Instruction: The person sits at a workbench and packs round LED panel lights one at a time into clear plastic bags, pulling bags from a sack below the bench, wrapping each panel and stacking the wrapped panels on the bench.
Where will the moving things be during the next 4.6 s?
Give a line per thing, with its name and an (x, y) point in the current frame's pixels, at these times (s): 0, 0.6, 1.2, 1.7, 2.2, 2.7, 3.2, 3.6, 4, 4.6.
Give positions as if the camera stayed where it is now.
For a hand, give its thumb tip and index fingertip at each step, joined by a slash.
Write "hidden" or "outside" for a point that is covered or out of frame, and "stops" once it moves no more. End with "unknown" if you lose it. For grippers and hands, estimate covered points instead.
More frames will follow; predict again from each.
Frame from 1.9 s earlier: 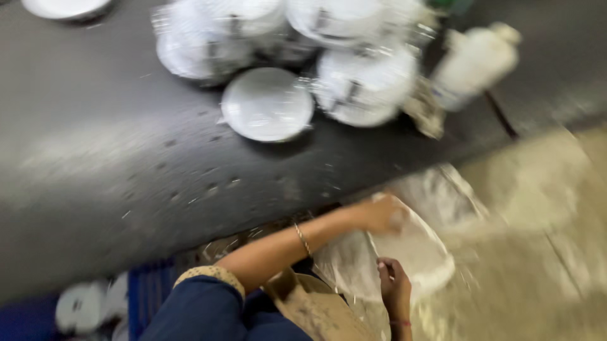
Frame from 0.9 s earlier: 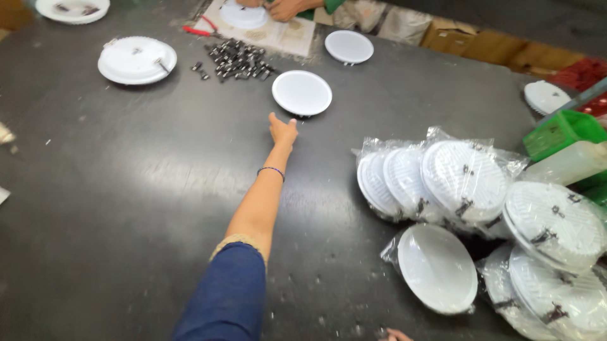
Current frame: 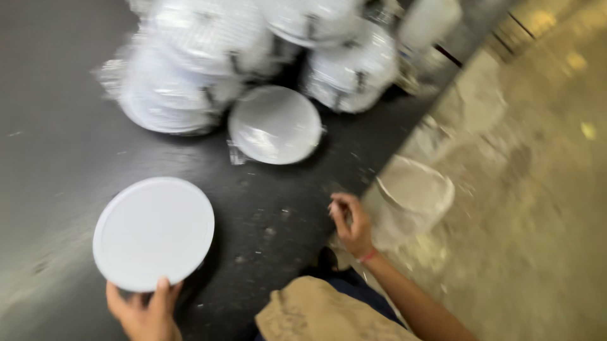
round white LED panel light: (154, 233) (206, 247) stops
clear plastic bag: hidden hidden hidden hidden (434, 174) (375, 170) (150, 239) (105, 264) (33, 280) (23, 309)
white woven sack with orange print: (406, 201) (407, 225) (440, 260) (478, 261) (416, 209) (416, 209) (416, 209) (416, 209) hidden hidden
left hand: (164, 279)/(114, 277) (374, 223)/(373, 208) (434, 271)/(441, 234) (451, 250)/(459, 205) (389, 187)/(366, 159) (313, 170)/(316, 163) (44, 318)/(50, 304) outside outside outside
right hand: (337, 205)/(335, 197) (384, 248)/(377, 245) (418, 259)/(416, 256) (397, 229)/(399, 220) (450, 170)/(450, 159) (420, 149)/(414, 138) (254, 160)/(240, 159) (192, 174)/(185, 178) (159, 182)/(148, 182) (121, 192)/(117, 191)

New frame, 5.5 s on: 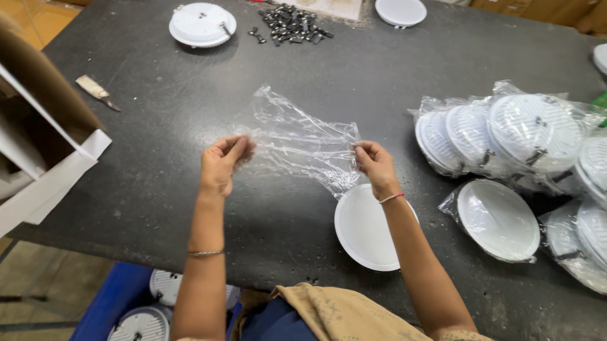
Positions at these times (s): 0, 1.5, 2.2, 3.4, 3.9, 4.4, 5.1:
round white LED panel light: (373, 227) (373, 227) (373, 227) (411, 198) (380, 244) (374, 213) (370, 199)
clear plastic bag: (302, 144) (339, 163) (260, 177) (257, 175) (323, 192) (368, 208) (370, 207)
left hand: (245, 138)/(246, 136) (400, 258)/(417, 236) (201, 162)/(194, 163) (306, 178)/(301, 165) (381, 216)/(378, 194) (425, 247)/(426, 224) (372, 232)/(375, 230)
right hand: (358, 145)/(356, 144) (315, 171)/(335, 129) (285, 231)/(287, 186) (437, 199)/(428, 198) (427, 241)/(413, 234) (417, 228)/(403, 221) (402, 213)/(394, 207)

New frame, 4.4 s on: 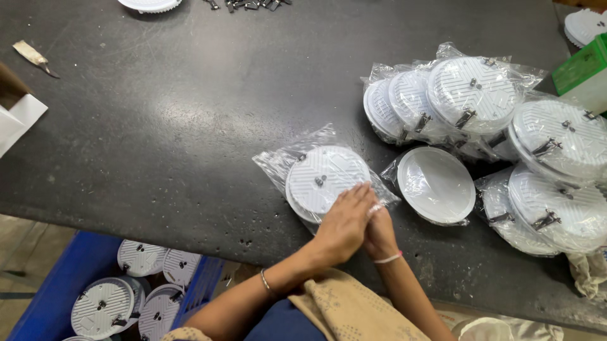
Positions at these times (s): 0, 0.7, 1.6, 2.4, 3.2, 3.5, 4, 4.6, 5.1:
round white LED panel light: (327, 183) (319, 167) (323, 232) (319, 238) (334, 228) (430, 199) (442, 182) (437, 182) (437, 182)
round white LED panel light: (301, 31) (301, 31) (301, 31) (301, 31) (301, 31) (301, 31) (301, 31) (301, 40) (270, 140)
clear plastic bag: (321, 178) (322, 177) (323, 223) (322, 230) (334, 225) (431, 198) (438, 182) stops
left hand: (368, 212)/(371, 191) (322, 200)/(323, 198) (315, 185)/(308, 177) (334, 200)/(329, 175) (315, 201)/(330, 180) (280, 176)/(285, 147) (270, 115)/(270, 97) (287, 49)/(283, 28) (235, 152)/(234, 129)
right hand: (371, 198)/(358, 191) (354, 183)/(348, 177) (339, 204)/(331, 195) (339, 195)/(330, 203) (357, 214)/(353, 201) (445, 237)/(467, 211) (424, 218)/(433, 196) (434, 299)/(446, 291) outside

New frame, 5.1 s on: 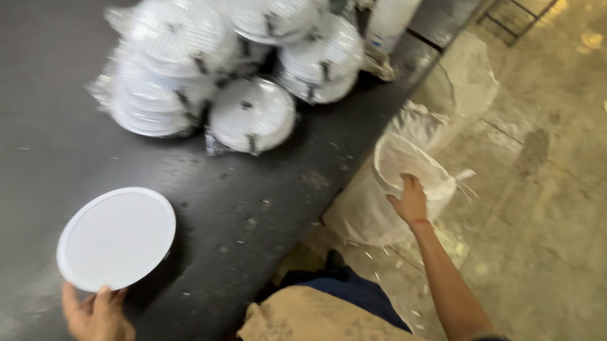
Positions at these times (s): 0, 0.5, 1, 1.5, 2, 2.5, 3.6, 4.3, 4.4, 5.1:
round white LED panel light: (117, 238) (152, 240) stops
clear plastic bag: hidden hidden hidden hidden (417, 192) (407, 161) outside (136, 242) (107, 262) outside
white woven sack with orange print: (394, 194) (401, 210) (435, 235) (521, 246) (372, 187) stops
left hand: (105, 288)/(72, 277) (359, 217)/(360, 203) (400, 243)/(416, 214) (465, 234)/(472, 185) (389, 163)/(362, 134) (361, 144)/(357, 138) (14, 327)/outside (223, 281)/(189, 236) (209, 287)/(166, 248) outside/(34, 323)
right hand: (387, 195)/(400, 172) (386, 237)/(376, 231) (418, 264)/(407, 256) (408, 242)/(404, 229) (420, 172)/(415, 169) (451, 145)/(449, 146) (50, 203)/(30, 183) (101, 262)/(57, 222) (90, 271)/(39, 240) (186, 285)/(131, 278)

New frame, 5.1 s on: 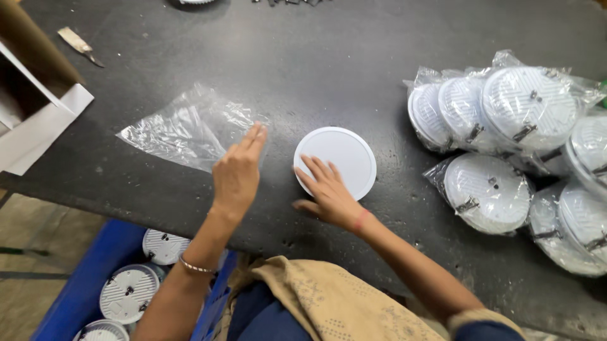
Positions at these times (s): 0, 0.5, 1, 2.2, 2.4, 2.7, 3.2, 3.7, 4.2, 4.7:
round white LED panel light: (335, 164) (337, 159) (337, 183) (347, 201) (353, 188) (347, 181) (345, 173) (355, 210) (353, 238) (354, 247)
clear plastic bag: (194, 131) (197, 136) (240, 153) (303, 172) (338, 177) (347, 187) (345, 184) (355, 189) (350, 221) (350, 231)
left hand: (252, 151)/(262, 126) (246, 139)/(266, 110) (297, 171)/(311, 130) (353, 221)/(381, 188) (363, 238)/(404, 208) (354, 271)/(401, 241) (325, 217)/(349, 198) (325, 167)/(330, 170) (339, 190)/(339, 190) (360, 203)/(349, 193)
right hand: (300, 206)/(297, 166) (329, 195)/(328, 172) (387, 183)/(375, 180) (396, 210)/(384, 203) (396, 205)/(386, 200) (383, 197)/(373, 188) (371, 196)/(369, 185) (464, 177)/(443, 172) (377, 212)/(364, 201) (371, 213)/(365, 211)

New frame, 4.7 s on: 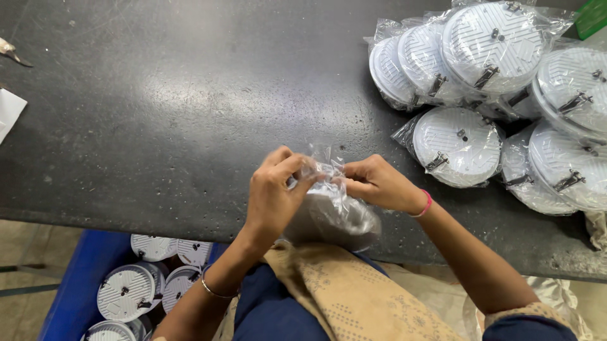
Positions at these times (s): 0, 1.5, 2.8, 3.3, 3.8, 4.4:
round white LED panel light: (330, 220) (334, 223) (481, 139) stops
round white LED panel light: hidden outside outside outside (193, 11) (326, 183)
round white LED panel light: hidden hidden outside outside (183, 28) (268, 153)
clear plastic bag: (329, 204) (336, 217) (481, 141) stops
left hand: (324, 176)/(313, 167) (308, 196)/(332, 178) (165, 16)/(147, 10) outside (162, 17)/(150, 1) (264, 179)/(251, 160)
right hand: (340, 184)/(336, 183) (337, 198)/(328, 185) unknown

